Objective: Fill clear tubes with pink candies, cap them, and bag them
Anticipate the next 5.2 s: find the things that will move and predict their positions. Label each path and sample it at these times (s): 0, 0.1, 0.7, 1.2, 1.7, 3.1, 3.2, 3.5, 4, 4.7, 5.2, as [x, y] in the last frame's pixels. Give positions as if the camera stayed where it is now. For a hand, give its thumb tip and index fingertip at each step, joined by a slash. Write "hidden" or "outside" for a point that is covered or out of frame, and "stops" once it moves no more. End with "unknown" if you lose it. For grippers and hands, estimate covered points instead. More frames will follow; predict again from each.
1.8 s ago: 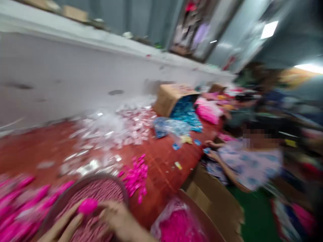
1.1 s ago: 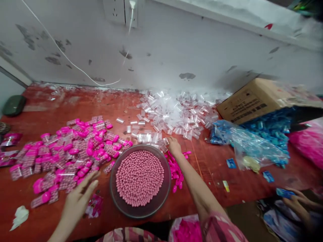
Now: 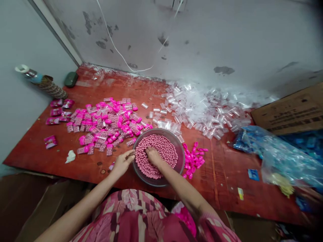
clear plastic tube: [147, 152] [147, 153] [159, 154] [161, 162] [159, 154] [163, 155] [163, 157] [165, 160] [165, 151] [164, 149] hidden
pink plastic cap: hidden hidden hidden hidden hidden [168, 154] [167, 156] [169, 158] [172, 151] [165, 145] hidden
left hand: [135, 155]/[136, 150] [134, 155]/[136, 150] [157, 156]/[159, 153] [160, 162]/[161, 158] [158, 154]/[159, 150] [164, 157]/[167, 152] [163, 158]/[167, 154] [165, 159]/[170, 156] [165, 151]/[168, 147] [159, 144]/[161, 140] [149, 134]/[147, 128]
right hand: [149, 153]/[147, 154] [147, 153]/[145, 154] [161, 160]/[161, 147] [162, 165]/[161, 160] [184, 149]/[181, 148] [170, 160]/[166, 151] [170, 162]/[166, 154] [172, 164]/[167, 155] [183, 156]/[178, 150] [173, 144]/[165, 145] [181, 138]/[183, 137]

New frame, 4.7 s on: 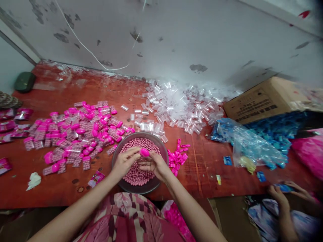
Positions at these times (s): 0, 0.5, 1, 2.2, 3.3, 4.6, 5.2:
clear plastic tube: hidden [164, 138] [149, 155] [139, 164] [147, 156] [139, 174] [142, 170]
pink plastic cap: hidden hidden hidden hidden [162, 147] [144, 171] [147, 168]
left hand: [138, 152]/[140, 147] [126, 143]/[126, 135] [128, 157]/[129, 150] [136, 166]/[138, 159] [147, 156]/[151, 154] [139, 174]/[145, 170] [143, 170]/[148, 168]
right hand: [153, 150]/[145, 152] [164, 138]/[166, 137] [148, 156]/[146, 156] [142, 167]/[141, 166] [161, 147]/[163, 145] [143, 177]/[144, 173] [147, 173]/[149, 172]

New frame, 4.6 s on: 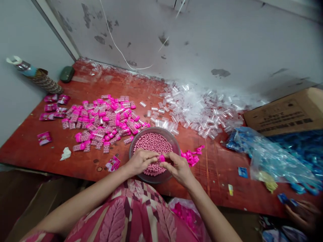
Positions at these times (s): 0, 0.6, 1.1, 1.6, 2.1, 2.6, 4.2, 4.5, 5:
clear plastic tube: [157, 159] [161, 156] [158, 150] [156, 156] [127, 143] hidden [160, 162] [149, 145] hidden
pink plastic cap: [162, 158] [165, 155] [164, 146] [160, 152] [129, 139] hidden [163, 157] [151, 140] hidden
left hand: [158, 159]/[163, 157] [162, 156]/[167, 155] [159, 149]/[162, 144] [154, 153]/[158, 149] [123, 139]/[127, 135] [105, 129]/[108, 128] [160, 158]/[164, 154] [148, 143]/[150, 139] [125, 119]/[123, 114]
right hand: [162, 162]/[162, 160] [165, 160]/[167, 159] [171, 157]/[170, 144] [161, 150]/[154, 149] [132, 133]/[126, 137] [120, 127]/[120, 126] [162, 153]/[160, 155] [161, 142]/[152, 144] [177, 132]/[177, 129]

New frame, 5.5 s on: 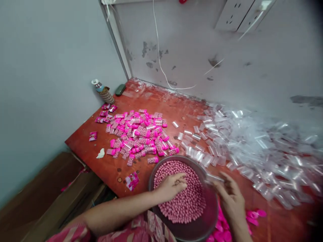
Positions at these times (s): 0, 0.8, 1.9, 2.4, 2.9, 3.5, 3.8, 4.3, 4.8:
clear plastic tube: [214, 179] [166, 188] [181, 195] [179, 191] [196, 194] [202, 199] [193, 209] [190, 213] [194, 214]
pink plastic cap: hidden hidden hidden hidden [256, 217] [215, 203] [199, 212] [197, 217] [199, 212]
left hand: [187, 187]/[189, 176] [156, 183]/[157, 166] [178, 196]/[180, 187] [181, 191]/[181, 182] [195, 191]/[197, 186] [201, 202]/[204, 196] [194, 213]/[199, 208] [193, 217]/[199, 211] [192, 209]/[199, 206]
right hand: [215, 181]/[219, 172] [167, 189]/[166, 189] [183, 203]/[182, 195] [227, 207]/[226, 202] [263, 217]/[257, 208] [216, 212]/[215, 197] [199, 220]/[198, 207] [199, 230]/[199, 213] [204, 215]/[196, 202]

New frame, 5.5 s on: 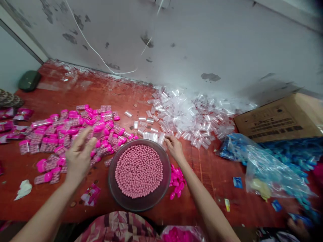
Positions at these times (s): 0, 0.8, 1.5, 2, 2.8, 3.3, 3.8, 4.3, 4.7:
bunch of empty clear tubes: [150, 134] [167, 139] [183, 146] stops
clear plastic tube: hidden hidden hidden [157, 144] [128, 175] [136, 183] [138, 184] [148, 182] [150, 183]
left hand: [99, 142]/[94, 131] [161, 131]/[164, 122] [133, 116]/[134, 114] [153, 145]/[159, 135] [117, 185]/[118, 171] [135, 187]/[140, 176] [135, 185]/[138, 176] [146, 183]/[149, 174] [149, 188]/[151, 177]
right hand: [165, 140]/[163, 137] [170, 142]/[170, 134] [153, 127]/[148, 123] [157, 150]/[155, 141] [129, 173]/[128, 173] [140, 195]/[135, 182] [141, 187]/[141, 183] [186, 187]/[184, 188] [184, 187]/[186, 186]

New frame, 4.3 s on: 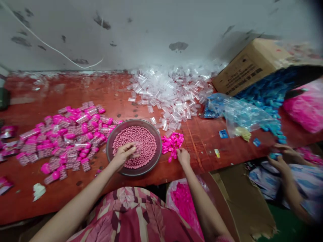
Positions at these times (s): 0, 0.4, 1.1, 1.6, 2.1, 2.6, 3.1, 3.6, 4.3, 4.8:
clear plastic tube: [138, 148] [139, 147] [134, 151] [130, 157] [133, 161] [126, 152] [129, 159] hidden hidden hidden
pink plastic cap: hidden [176, 147] [138, 146] [134, 155] [137, 159] [130, 149] [131, 154] hidden hidden hidden
clear plastic tube: hidden hidden hidden hidden hidden hidden [140, 121] [148, 119] [132, 145] [118, 154]
left hand: [135, 148]/[138, 143] [137, 149]/[139, 143] [132, 155]/[136, 148] [129, 157]/[135, 153] [132, 161]/[138, 159] [125, 154]/[131, 148] [126, 155]/[130, 150] [74, 127]/[72, 122] [111, 150]/[114, 144] [118, 157]/[118, 148]
right hand: [177, 149]/[177, 150] [175, 148]/[177, 148] [140, 150]/[139, 141] [136, 160]/[133, 153] [139, 164]/[133, 158] [142, 156]/[140, 147] [131, 149]/[127, 151] [150, 118]/[151, 118] [135, 146]/[134, 148] [124, 156]/[126, 153]

